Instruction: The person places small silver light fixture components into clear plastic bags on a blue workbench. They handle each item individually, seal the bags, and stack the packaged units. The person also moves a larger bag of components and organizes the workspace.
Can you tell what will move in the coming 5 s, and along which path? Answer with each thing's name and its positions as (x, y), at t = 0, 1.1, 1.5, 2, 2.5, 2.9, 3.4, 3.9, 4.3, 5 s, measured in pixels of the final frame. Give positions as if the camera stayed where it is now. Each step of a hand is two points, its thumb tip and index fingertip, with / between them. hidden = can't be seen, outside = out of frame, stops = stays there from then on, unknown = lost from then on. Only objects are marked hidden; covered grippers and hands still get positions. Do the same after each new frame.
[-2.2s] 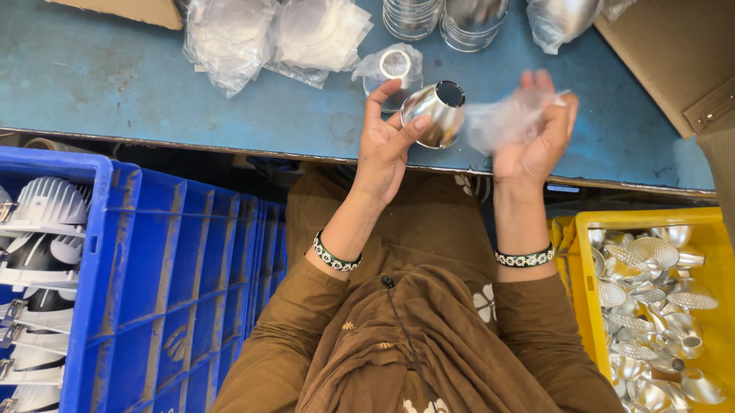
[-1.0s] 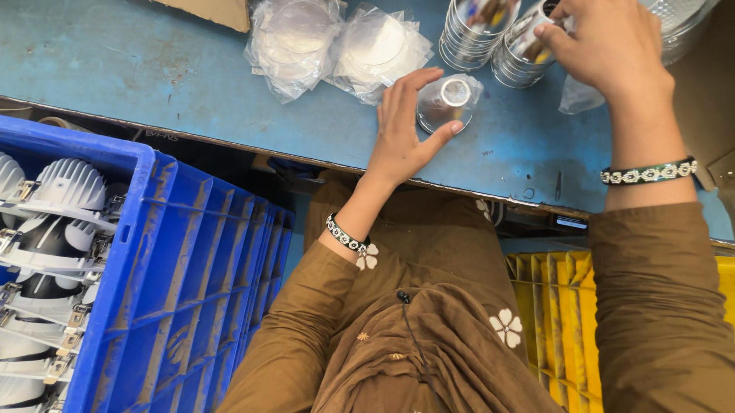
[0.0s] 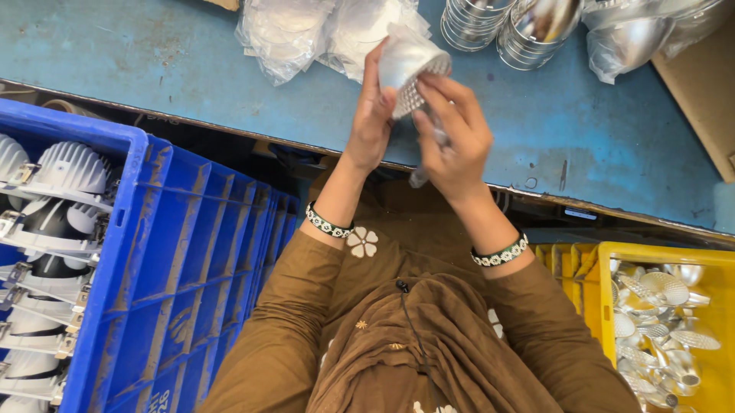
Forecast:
silver reflector cup: (411, 73) (373, 70) (382, 73) (384, 73) (392, 67) (467, 67) hidden hidden hidden hidden
clear plastic bag: (427, 155) (445, 162) (432, 177) (430, 179) (421, 171) (482, 164) (518, 159) (556, 155) outside outside
clear plastic bag: (408, 64) (371, 70) (379, 68) (383, 77) (390, 62) (376, 78) (387, 86) (395, 92) stops
left hand: (383, 91)/(386, 37) (332, 75)/(368, 39) (349, 82)/(357, 35) (354, 77)/(367, 32) (362, 72)/(349, 39) (326, 64)/(329, 42) (349, 56)/(362, 40) (362, 54)/(380, 47) (368, 52)/(383, 49) (365, 55)/(379, 55)
right hand: (419, 110)/(427, 87) (417, 114)/(420, 103) (392, 135)/(390, 119) (408, 132)/(402, 128) (399, 113)/(408, 105) (506, 90)/(504, 70) unknown

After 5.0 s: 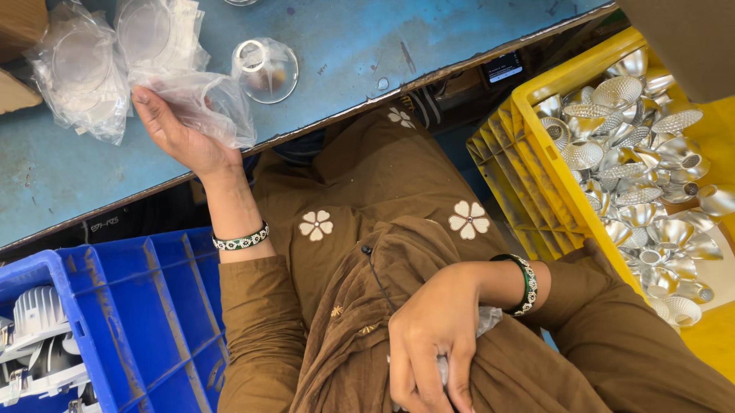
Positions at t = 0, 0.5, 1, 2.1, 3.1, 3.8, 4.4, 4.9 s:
silver reflector cup: (264, 70) (264, 70) (264, 70) (264, 70) (258, 71) (236, 52) (221, 64) (205, 72)
clear plastic bag: (465, 338) (462, 340) (466, 348) (439, 300) (336, 101) (307, 104) (311, 117) (312, 124)
clear plastic bag: (207, 106) (207, 108) (199, 106) (194, 100) (230, 126) (260, 127) (254, 130) (252, 133)
clear plastic bag: (260, 63) (260, 63) (260, 63) (260, 63) (259, 61) (237, 43) (229, 57) (231, 56)
left hand: (137, 97)/(159, 84) (137, 99)/(156, 81) (133, 97)/(151, 84) (130, 91)/(134, 62) (227, 82)/(192, 56) (231, 54)/(210, 22) (198, 69)/(185, 42) (201, 83)/(187, 44)
right hand: outside outside/(459, 408) outside/(453, 391) (461, 356)/(417, 356) (279, 67)/(279, 52) (259, 60)/(245, 33) (268, 67)/(270, 72) (260, 74)/(254, 76)

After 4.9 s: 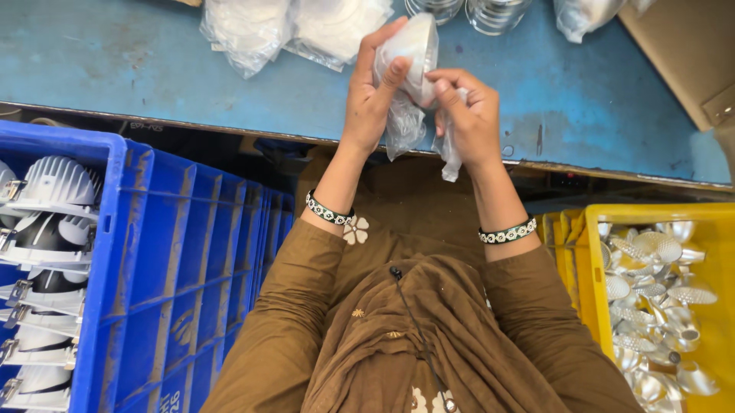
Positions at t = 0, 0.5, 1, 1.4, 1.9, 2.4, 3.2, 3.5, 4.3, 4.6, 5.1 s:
silver reflector cup: (410, 57) (400, 80) (434, 54) outside outside outside stops
silver reflector cup: hidden hidden hidden hidden hidden hidden (564, 23) (454, 76) (426, 79) (422, 81) (413, 70)
clear plastic bag: (449, 143) (442, 150) (461, 123) (526, 65) outside (549, 41) (552, 112) (454, 161) (529, 162) (511, 176) (469, 204)
clear plastic bag: (402, 124) (385, 134) (382, 90) (396, 89) (397, 91) (393, 97) (397, 128) (405, 145) (392, 143) (389, 147) (392, 141)
clear plastic bag: (405, 53) (404, 63) (368, 55) hidden hidden hidden hidden hidden hidden hidden hidden
clear plastic bag: hidden hidden hidden hidden hidden hidden (556, 29) (450, 79) (463, 92) (458, 96) (436, 107)
left hand: (400, 63)/(400, 27) (378, 45)/(385, 51) (375, 62)/(358, 35) (396, 75)/(391, 41) (396, 72)/(394, 43) (394, 73)/(394, 46) (427, 81)/(408, 99) (444, 92)/(444, 40) (426, 91)/(428, 45) (431, 99)/(427, 51) (419, 75)/(408, 32)
right hand: (438, 82)/(425, 80) (423, 100)/(417, 81) (451, 78)/(471, 28) outside outside outside (539, 57)/(567, 54) (443, 112)/(464, 114) (534, 110)/(549, 105) (494, 133)/(513, 100) (448, 164)/(447, 161)

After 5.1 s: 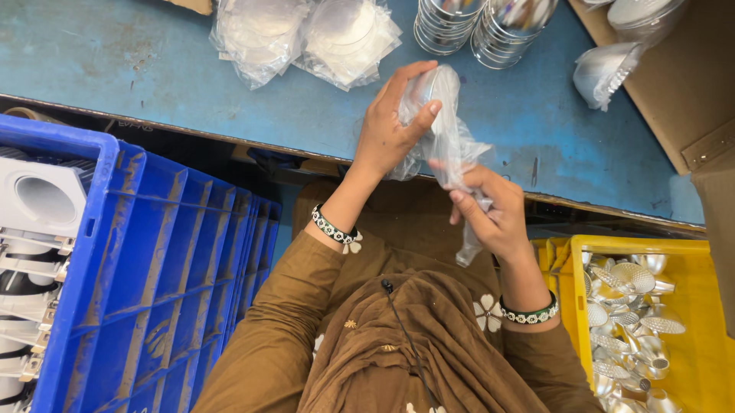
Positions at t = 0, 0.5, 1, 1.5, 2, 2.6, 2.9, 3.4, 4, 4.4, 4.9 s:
silver reflector cup: (432, 99) (432, 96) (454, 94) (451, 129) (574, 38) outside (519, 4) (531, 3) stops
silver reflector cup: (606, 71) (606, 71) (606, 71) (606, 71) (606, 71) (606, 71) (606, 71) (606, 71) (606, 71) (603, 81) (447, 118)
clear plastic bag: (473, 229) (479, 209) (474, 199) (481, 206) (542, 151) (551, 85) (551, 96) (487, 116) hidden hidden hidden
clear plastic bag: (404, 163) (405, 158) (401, 156) (384, 131) (406, 120) (408, 119) (409, 118) (407, 126) (423, 133) (416, 141) (395, 172)
clear plastic bag: (449, 135) (459, 124) (457, 115) (423, 115) (450, 142) (452, 144) (452, 144) (455, 110) hidden hidden hidden
clear plastic bag: (602, 79) (602, 79) (602, 79) (602, 79) (602, 79) (602, 79) (602, 79) (602, 79) (602, 79) (599, 84) (444, 117)
left hand: (437, 104)/(429, 64) (434, 104)/(432, 65) (435, 109)/(435, 88) (383, 78)/(371, 83) (419, 102)/(407, 69) (421, 101)/(419, 78) (423, 103)/(419, 79) (413, 94)/(422, 80) (443, 99)/(438, 93) (452, 116)/(437, 123) (454, 144)/(452, 79)
right hand: (456, 190)/(455, 187) (498, 145)/(479, 141) (462, 148)/(465, 134) (472, 156)/(473, 156) (601, 69)/(560, 83) outside/(553, 12) outside/(545, 45) (515, 92)/(512, 87) (433, 145)/(446, 108) (555, 108)/(584, 84) (439, 146)/(445, 139)

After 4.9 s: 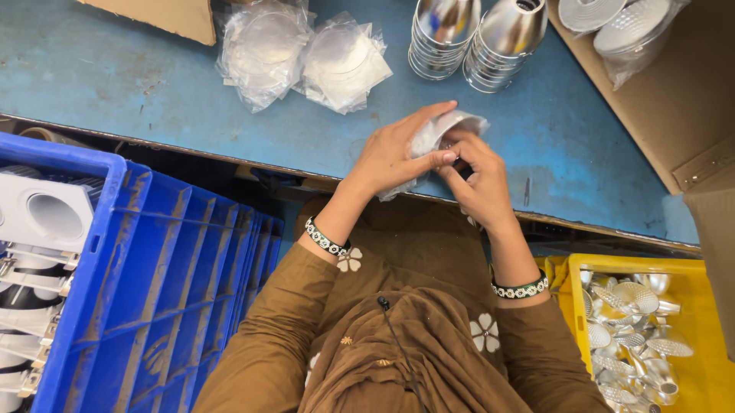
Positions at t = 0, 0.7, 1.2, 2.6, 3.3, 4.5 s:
silver reflector cup: (446, 135) (445, 143) (447, 153) (529, 79) (511, 32) (511, 32)
silver reflector cup: (633, 30) (633, 30) (633, 30) (633, 30) (628, 19) (444, 123)
clear plastic bag: (396, 186) (398, 188) (398, 186) (417, 141) (426, 140) (399, 184)
clear plastic bag: (442, 134) (440, 142) (458, 155) (428, 125) hidden hidden
clear plastic bag: (632, 44) (632, 44) (632, 44) (632, 44) (628, 26) (442, 125)
left hand: (452, 159)/(450, 100) (452, 177)/(456, 116) (455, 158)/(453, 117) (407, 140)/(417, 119) (416, 139)/(434, 124) (443, 155)/(445, 84)
right hand: (439, 162)/(444, 155) (441, 167)/(454, 155) (492, 145)/(499, 150) (555, 91)/(554, 60) outside/(624, 11) (465, 141)/(458, 131)

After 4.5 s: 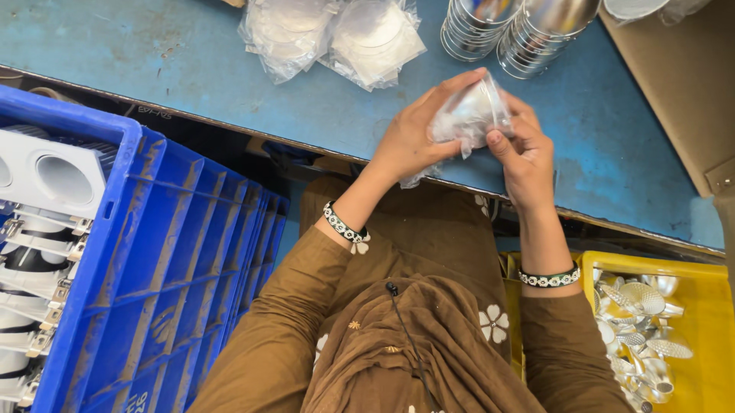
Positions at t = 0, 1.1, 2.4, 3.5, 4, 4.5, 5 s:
silver reflector cup: (473, 112) (468, 118) (459, 119) (474, 135) (529, 113) (582, 51) hidden
clear plastic bag: (418, 174) (415, 167) (418, 143) (420, 148) (409, 140) (433, 136) (437, 135)
clear plastic bag: (471, 115) (463, 121) (460, 125) (479, 137) (463, 112) (466, 132) (469, 131)
left hand: (466, 146)/(477, 70) (458, 153)/(470, 85) (425, 109)/(431, 96) (429, 120)/(431, 111) (412, 103)/(407, 100) (454, 119)/(434, 112) (453, 117)/(434, 112)
right hand: (491, 133)/(484, 121) (469, 166)/(476, 148) (496, 147)/(500, 142) (496, 140)/(526, 106) (553, 135)/(571, 114) (554, 73)/(630, 30) (561, 19)/outside

